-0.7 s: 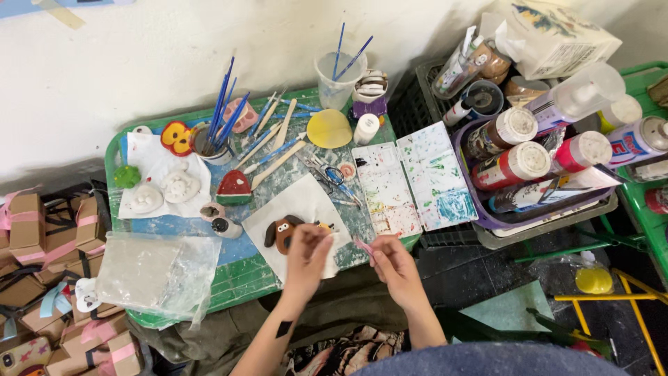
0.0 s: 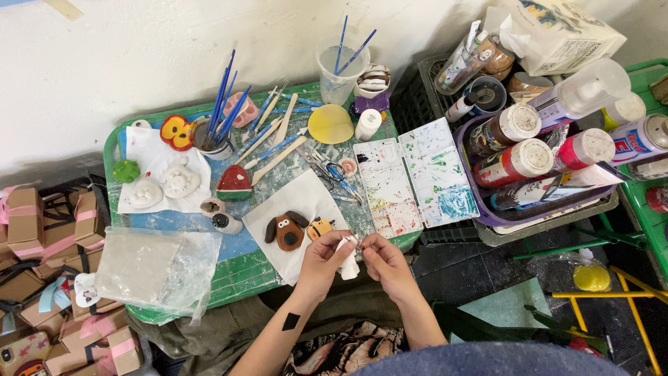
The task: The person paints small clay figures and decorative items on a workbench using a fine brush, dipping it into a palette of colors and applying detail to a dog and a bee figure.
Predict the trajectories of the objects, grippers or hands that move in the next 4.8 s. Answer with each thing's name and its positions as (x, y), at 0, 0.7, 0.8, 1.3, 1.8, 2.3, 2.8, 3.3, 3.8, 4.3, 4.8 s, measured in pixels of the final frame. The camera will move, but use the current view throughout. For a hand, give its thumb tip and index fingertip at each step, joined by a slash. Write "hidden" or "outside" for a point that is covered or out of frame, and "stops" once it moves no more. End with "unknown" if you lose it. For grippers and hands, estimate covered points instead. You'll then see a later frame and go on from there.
crumpled white tissue: (348, 260) (340, 270) (340, 269) (336, 265) (310, 256) (350, 253) (358, 249) (348, 254) (369, 257) stops
thin pink detail brush: (357, 243) (361, 261) (361, 259) (357, 256) (404, 229) (372, 254) (379, 250) (375, 249) (407, 200) (387, 193) (404, 181)
left hand: (349, 246)/(352, 237) (347, 259)/(345, 254) (346, 258)/(345, 253) (339, 252)/(339, 248) (305, 239)/(310, 236) (351, 245)/(350, 230) (354, 251)/(359, 230) (347, 255)/(352, 245) (374, 255)/(374, 247) (372, 257)/(374, 251) (367, 251)/(372, 249)
right hand: (368, 250)/(364, 249) (372, 259)/(367, 260) (372, 258)/(367, 259) (371, 253)/(365, 256) (407, 234)/(401, 232) (352, 278)/(361, 247) (358, 263)/(367, 244) (354, 262)/(361, 242) (400, 204)/(412, 202) (387, 198)/(397, 198) (394, 197)/(407, 194)

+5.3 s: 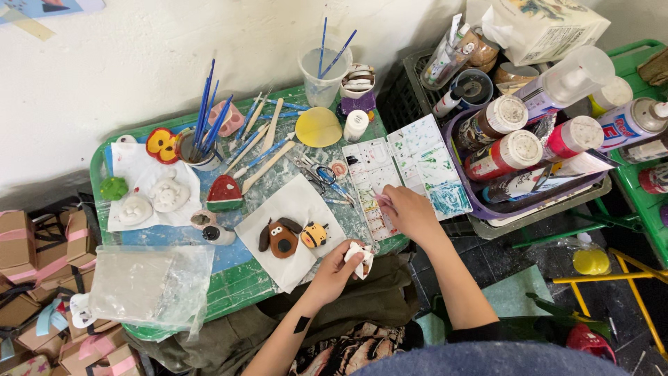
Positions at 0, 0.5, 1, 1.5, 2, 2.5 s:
thin pink detail brush: (384, 201) (405, 194) (388, 205) (382, 203) (389, 203) (388, 198)
right hand: (383, 208)/(387, 201) (394, 200)/(411, 200) (382, 208)/(389, 204) (383, 205)/(384, 201) (386, 207)/(389, 201) (388, 208)/(393, 203)

